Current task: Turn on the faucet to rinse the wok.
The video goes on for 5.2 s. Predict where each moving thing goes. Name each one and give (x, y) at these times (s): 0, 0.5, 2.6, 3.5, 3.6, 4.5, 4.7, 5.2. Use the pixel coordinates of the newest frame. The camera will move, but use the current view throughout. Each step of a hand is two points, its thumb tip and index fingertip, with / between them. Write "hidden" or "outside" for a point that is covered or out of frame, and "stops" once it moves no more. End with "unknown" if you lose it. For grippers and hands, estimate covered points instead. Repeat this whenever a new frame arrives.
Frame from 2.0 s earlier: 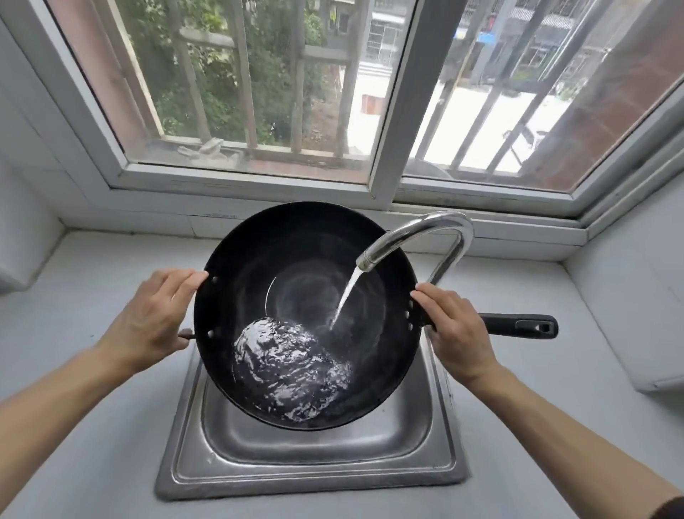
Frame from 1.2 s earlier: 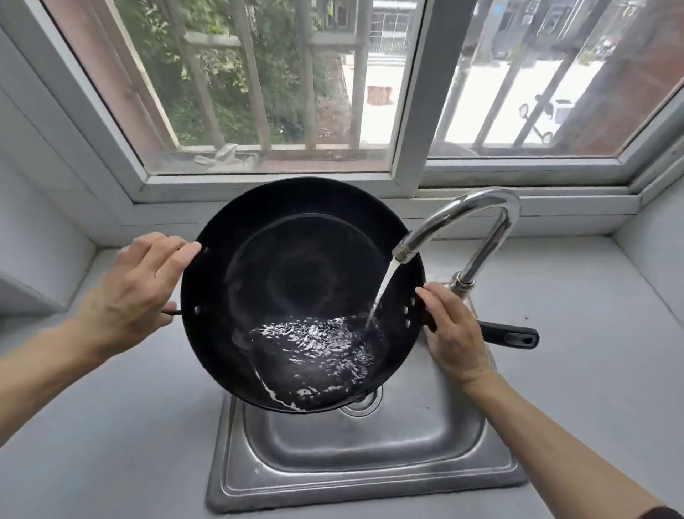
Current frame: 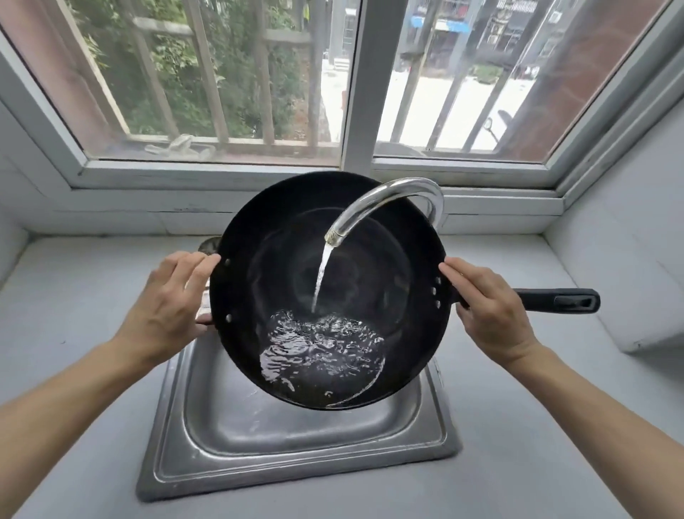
black wok: (330, 290) (356, 307) (260, 406) (300, 403) (304, 388) (287, 375) (287, 360) (287, 346)
left hand: (200, 320)/(211, 259) (234, 348)/(244, 283) (48, 421)/(132, 367) (132, 393)/(95, 369) (134, 372)/(102, 352) (120, 368)/(114, 357) (125, 365)/(120, 356) (142, 351)/(127, 346)
right hand: (473, 290)/(449, 262) (504, 289)/(467, 260) (384, 380)/(369, 356) (447, 361)/(430, 355) (446, 354)/(430, 346) (448, 333)/(441, 329) (439, 341)/(440, 331) (423, 339)/(428, 324)

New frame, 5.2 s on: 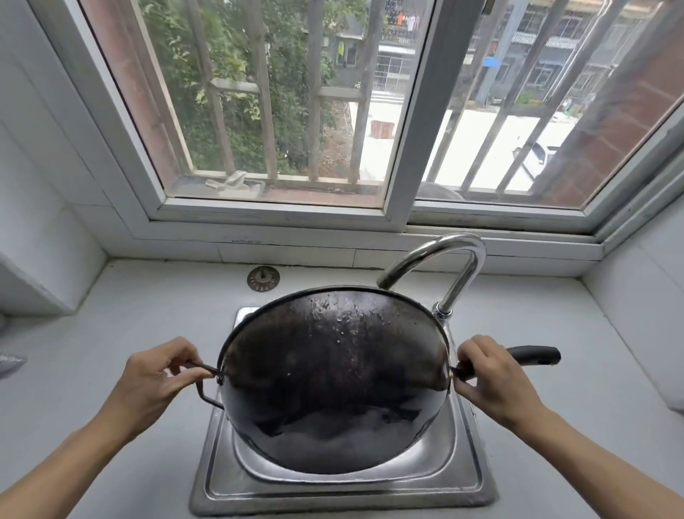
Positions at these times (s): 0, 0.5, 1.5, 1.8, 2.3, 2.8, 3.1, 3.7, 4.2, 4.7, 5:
black wok: (335, 379) (334, 373) (342, 373) (340, 376) (339, 376) (355, 374) (371, 374) (385, 370) (348, 362) (310, 354) (312, 353)
left hand: (208, 373)/(198, 369) (221, 370)/(207, 364) (232, 350)/(211, 356) (234, 346)/(208, 354) (231, 351)/(208, 356) (251, 344)/(229, 351) (271, 341)/(249, 344) (286, 331)/(264, 333) (242, 336)/(223, 339) (197, 338)/(184, 341) (200, 338)/(185, 341)
right hand: (462, 382)/(468, 368) (449, 382)/(455, 366) (454, 387)/(460, 371) (451, 389)/(459, 373) (453, 385)/(453, 368) (466, 387)/(469, 373) (482, 392)/(486, 377) (490, 394)/(495, 381) (453, 378)/(459, 366) (420, 364)/(424, 350) (422, 363)/(426, 350)

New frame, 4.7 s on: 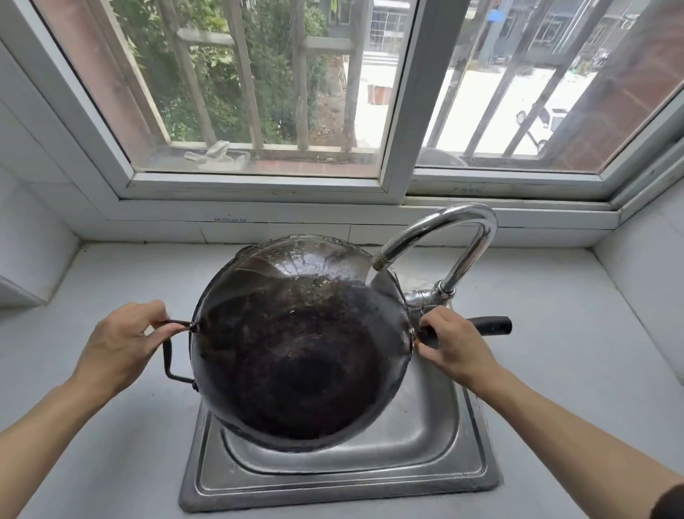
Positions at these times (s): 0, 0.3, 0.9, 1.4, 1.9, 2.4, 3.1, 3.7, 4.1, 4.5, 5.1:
black wok: (301, 342) (304, 341) (364, 344) (342, 334) (338, 312) (339, 296) (342, 278) (345, 273) (345, 265) (336, 255) (306, 257)
left hand: (176, 329)/(161, 333) (180, 330)/(162, 334) (251, 319)/(233, 319) (230, 307)/(213, 311) (231, 283)/(212, 286) (237, 264)/(218, 266) (241, 243)/(224, 240) (243, 241)/(227, 238) (247, 226)/(232, 224) (238, 207)/(224, 203) (200, 213)/(188, 208)
right hand: (421, 347)/(425, 333) (423, 346)/(427, 333) (479, 364)/(484, 351) (456, 348)/(461, 336) (449, 330)/(451, 318) (450, 320)/(450, 307) (449, 313)/(455, 298) (450, 308)/(459, 295) (449, 303)/(461, 295) (438, 307)/(449, 297) (415, 305)/(426, 295)

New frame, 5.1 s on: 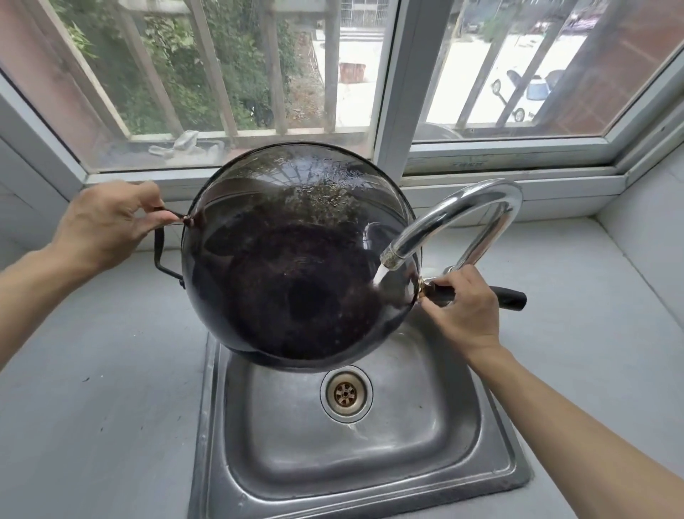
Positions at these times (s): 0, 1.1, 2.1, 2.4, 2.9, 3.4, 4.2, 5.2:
black wok: (300, 256) (367, 283) (387, 290) (372, 309) (356, 361) (349, 412) (339, 398) (338, 414)
left hand: (170, 216)/(156, 211) (243, 257)/(234, 259) (267, 274)/(256, 270) (253, 294)/(241, 289) (225, 340)/(204, 333) (208, 383)/(185, 380) (184, 392)/(155, 391) (198, 444)/(206, 391)
right hand: (425, 298)/(437, 286) (505, 308)/(516, 293) (516, 319)/(528, 308) (499, 331)/(513, 320) (490, 352)/(498, 342) (491, 381)/(491, 370) (490, 371)/(485, 359) (470, 399)/(468, 389)

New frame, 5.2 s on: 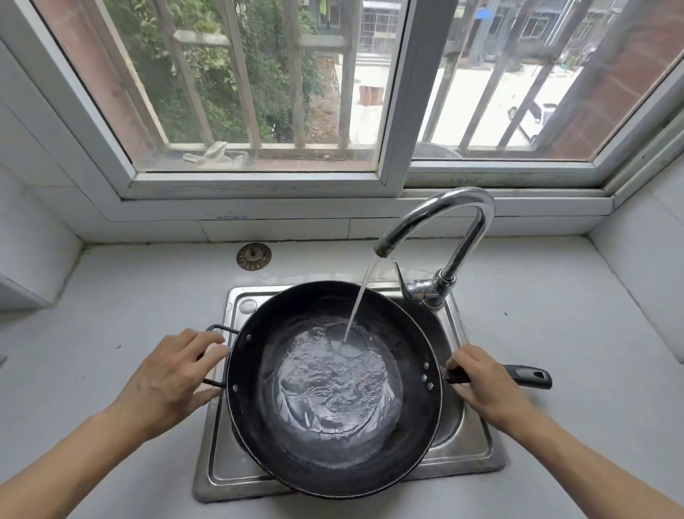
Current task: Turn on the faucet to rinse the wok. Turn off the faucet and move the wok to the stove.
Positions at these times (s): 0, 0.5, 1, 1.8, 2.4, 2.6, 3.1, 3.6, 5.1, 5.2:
chrome faucet lever: (402, 282) (402, 282) (402, 282) (398, 272) (405, 265) (405, 266) (406, 278) stops
left hand: (212, 403)/(222, 357) (213, 413)/(227, 356) (222, 379)/(241, 314) (209, 413)/(226, 347) (210, 405)/(229, 344) (211, 403)/(231, 344) (211, 413)/(221, 353) (203, 415)/(208, 385) (192, 361)/(196, 374) (189, 361)/(192, 374)
right hand: (454, 388)/(452, 377) (445, 383)/(445, 373) (413, 307)/(413, 283) (389, 305)/(394, 265) (394, 294)/(400, 260) (399, 304)/(404, 265) (414, 322)/(421, 283) (451, 394)/(454, 379) (479, 376)/(466, 374) (478, 374)/(471, 373)

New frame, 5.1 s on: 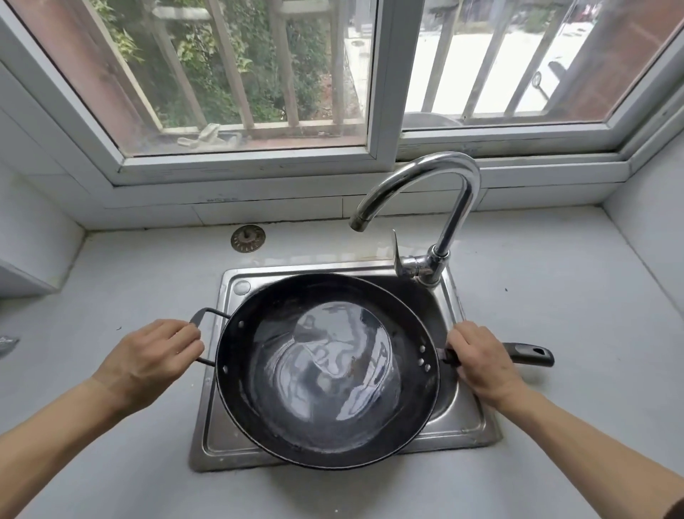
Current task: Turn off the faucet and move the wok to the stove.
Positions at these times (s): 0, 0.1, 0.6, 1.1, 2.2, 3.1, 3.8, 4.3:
black wok: (327, 370) (327, 371) (327, 388) (323, 396) (320, 380) (312, 385) (309, 389) (304, 389)
left hand: (178, 340)/(183, 352) (175, 340)/(178, 352) (157, 353)/(167, 359) (157, 367)/(166, 358) (126, 350)/(151, 351) (132, 356)/(139, 350) (120, 352)/(126, 352) (104, 361)/(116, 364)
right hand: (472, 353)/(457, 351) (470, 350)/(461, 350) (480, 347)/(474, 351) (481, 352)/(466, 350) (484, 339)/(465, 335) (483, 343)/(466, 336) (488, 345)/(466, 335) (487, 350)/(470, 341)

